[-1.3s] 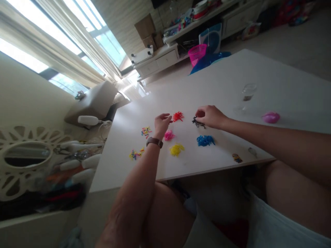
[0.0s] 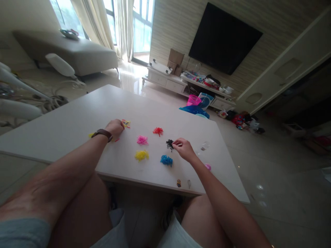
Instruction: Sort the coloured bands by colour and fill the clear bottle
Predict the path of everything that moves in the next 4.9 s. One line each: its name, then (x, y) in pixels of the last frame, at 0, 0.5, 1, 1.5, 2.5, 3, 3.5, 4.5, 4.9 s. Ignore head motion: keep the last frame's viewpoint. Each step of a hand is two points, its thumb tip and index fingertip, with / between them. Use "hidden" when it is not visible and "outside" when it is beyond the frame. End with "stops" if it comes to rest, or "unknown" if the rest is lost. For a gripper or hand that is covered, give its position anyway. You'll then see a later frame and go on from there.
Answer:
red band: hidden (142, 130) (162, 143) (163, 145) (155, 131) hidden hidden hidden hidden
black band: hidden hidden (164, 144) (164, 146) (174, 143) (173, 142) (174, 142) (172, 144) hidden
left hand: (122, 132)/(123, 130) (141, 131)/(142, 131) (164, 146)/(162, 144) (163, 149)/(163, 146) (157, 132)/(156, 130) (151, 124)/(152, 122) (115, 125)/(118, 123) (125, 130)/(128, 128) (125, 124)/(124, 124)
right hand: (173, 145)/(172, 146) (171, 145)/(169, 146) (164, 145)/(162, 144) (165, 147)/(163, 148) (175, 142)/(174, 143) (175, 142)/(173, 142) (175, 143)/(173, 144) (173, 145)/(171, 144) (171, 147)/(166, 143)

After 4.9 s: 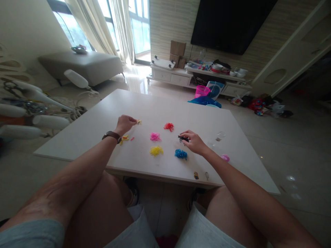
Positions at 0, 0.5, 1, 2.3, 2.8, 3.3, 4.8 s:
left hand: (137, 123)/(137, 123) (147, 125)/(146, 123) (167, 130)/(164, 128) (160, 144)/(163, 143) (159, 146)/(160, 146) (160, 147)/(160, 146) (136, 130)/(137, 128)
right hand: (183, 141)/(178, 138) (182, 143)/(177, 140) (176, 146)/(171, 139) (166, 161)/(159, 156) (168, 155)/(163, 152) (168, 153)/(164, 150) (168, 129)/(168, 130)

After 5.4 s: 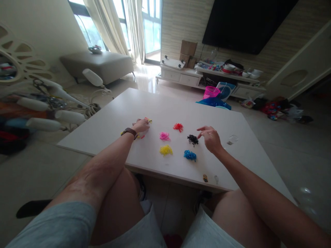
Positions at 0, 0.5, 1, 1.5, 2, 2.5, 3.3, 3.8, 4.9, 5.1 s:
blue band: hidden hidden hidden (166, 127) (181, 137) (182, 139) (192, 152) (193, 153) hidden hidden
right hand: (203, 133)/(198, 139) (213, 131)/(204, 137) (212, 132)/(204, 136) (208, 136)/(206, 143) (199, 140)/(200, 148) (190, 147)/(182, 142) (196, 153)/(194, 154) (196, 155)/(194, 154) (197, 155)/(194, 156) (195, 154)/(193, 152)

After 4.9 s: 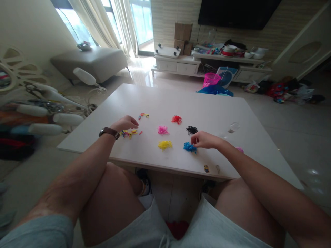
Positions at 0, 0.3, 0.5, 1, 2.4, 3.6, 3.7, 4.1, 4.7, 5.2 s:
yellow band: (134, 131) (134, 131) (133, 132) (133, 132) (180, 138) (186, 132) (186, 132) (188, 129) hidden hidden
left hand: (138, 129)/(138, 127) (134, 132)/(134, 129) (134, 133)/(134, 131) (134, 131)/(132, 130) (182, 140)/(180, 139) (181, 139)/(184, 138) (182, 139)/(184, 138) (175, 129)/(178, 127) (171, 122)/(172, 117) (148, 120)/(149, 118)
right hand: (196, 147)/(193, 147) (194, 145)/(192, 144) (194, 145)/(192, 143) (194, 144)/(192, 143) (181, 139)/(181, 141) (187, 133)/(187, 135) (188, 133)/(188, 135) (188, 130)/(188, 130) (190, 132)/(190, 133) (191, 132)/(191, 134)

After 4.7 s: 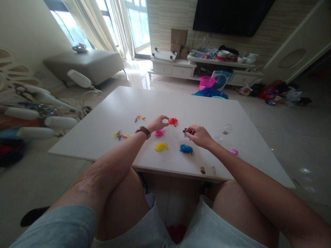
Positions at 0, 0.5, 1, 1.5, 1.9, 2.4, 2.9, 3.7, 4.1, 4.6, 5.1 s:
black band: hidden hidden hidden hidden (139, 120) (167, 127) (181, 132) (189, 130) (190, 130) hidden hidden
left hand: (168, 124)/(169, 119) (145, 122)/(146, 120) unknown
right hand: (187, 134)/(186, 135) (187, 134)/(187, 136) (187, 134)/(187, 137) (187, 135)/(187, 137) (187, 135)/(187, 138) (184, 137)/(183, 139) (182, 134)/(180, 135) (189, 130)/(189, 132) (191, 130)/(191, 132) (196, 132)/(195, 132) (197, 136)/(196, 136)

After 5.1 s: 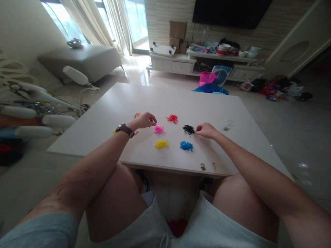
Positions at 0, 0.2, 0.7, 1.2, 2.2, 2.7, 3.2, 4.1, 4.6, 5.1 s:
yellow band: hidden hidden (128, 135) (128, 135) (128, 135) (132, 133) (148, 132) (165, 143) (165, 142) hidden
left hand: (155, 126)/(156, 125) (154, 125)/(155, 124) (142, 122)/(141, 121) unknown

